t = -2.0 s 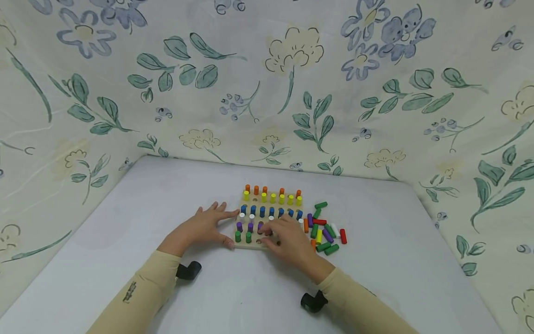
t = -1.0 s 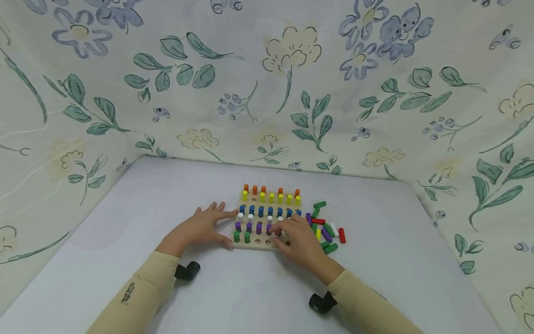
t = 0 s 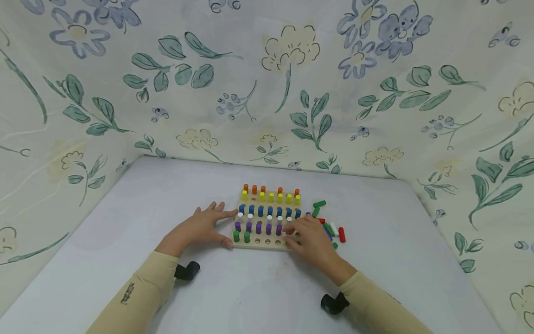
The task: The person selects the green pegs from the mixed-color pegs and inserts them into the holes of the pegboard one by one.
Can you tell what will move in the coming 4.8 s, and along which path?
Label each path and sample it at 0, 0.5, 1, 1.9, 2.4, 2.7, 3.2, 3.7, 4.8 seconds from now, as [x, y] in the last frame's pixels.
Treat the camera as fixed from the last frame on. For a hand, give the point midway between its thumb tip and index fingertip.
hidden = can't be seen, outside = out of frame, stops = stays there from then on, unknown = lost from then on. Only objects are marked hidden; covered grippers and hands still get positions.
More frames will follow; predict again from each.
right hand: [270, 235] [277, 235] [287, 232] [297, 224] [297, 223] [297, 223] [298, 221] [298, 220] [295, 229]

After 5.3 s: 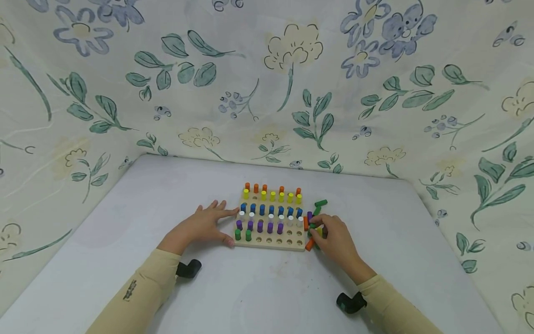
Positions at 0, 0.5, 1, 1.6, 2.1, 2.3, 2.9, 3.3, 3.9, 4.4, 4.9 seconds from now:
green wooden peg: [312, 229] [310, 229] [305, 230] [299, 231] [291, 234] [289, 234] [281, 234] [276, 235] [267, 235] [260, 236] [259, 236]
right hand: [296, 226] [294, 226] [290, 227] [283, 229] [276, 230] [274, 231] [267, 232] [260, 232] [251, 232] [246, 233] [245, 234]

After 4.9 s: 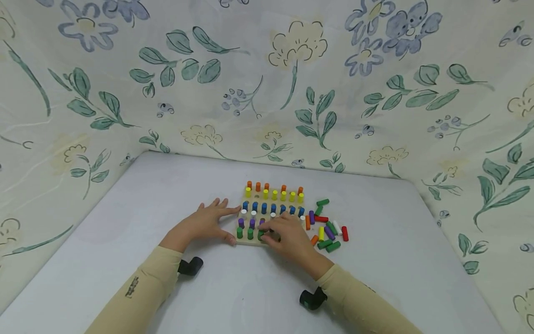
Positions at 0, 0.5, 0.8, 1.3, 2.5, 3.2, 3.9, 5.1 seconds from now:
right hand: [246, 232] [249, 233] [251, 233] [259, 235] [280, 238] [290, 240] [297, 242] [308, 240]

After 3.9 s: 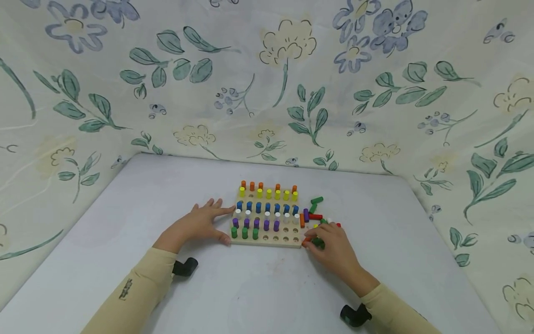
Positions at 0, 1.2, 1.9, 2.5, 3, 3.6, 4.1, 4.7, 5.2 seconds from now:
right hand: [291, 240] [302, 238] [301, 236] [298, 233] [304, 229] [303, 230] [299, 233] [299, 235] [295, 231]

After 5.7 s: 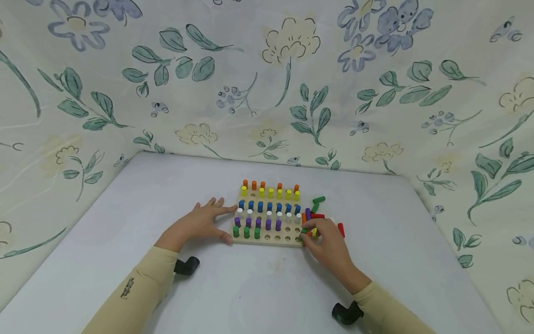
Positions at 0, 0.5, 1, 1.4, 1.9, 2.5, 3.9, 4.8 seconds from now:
green wooden peg: [304, 233] [294, 233] [285, 233] [279, 233] [270, 233] stops
right hand: [288, 230] [278, 231] [270, 231] [263, 231] [256, 230] [253, 232] [271, 234] [289, 235]

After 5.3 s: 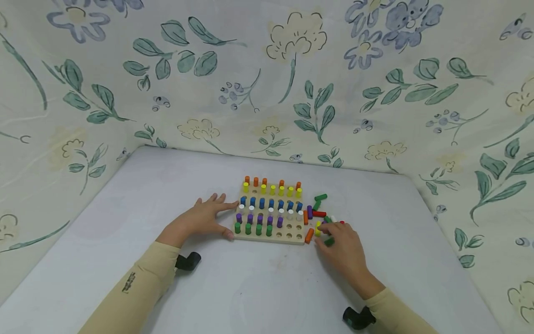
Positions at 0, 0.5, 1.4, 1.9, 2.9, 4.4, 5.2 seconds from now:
green wooden peg: [330, 241] [330, 241] [329, 238] [323, 238] [324, 236] [313, 232] [295, 231]
right hand: [303, 234] [311, 236] [311, 230] [314, 223] [307, 234] [297, 231] [280, 229]

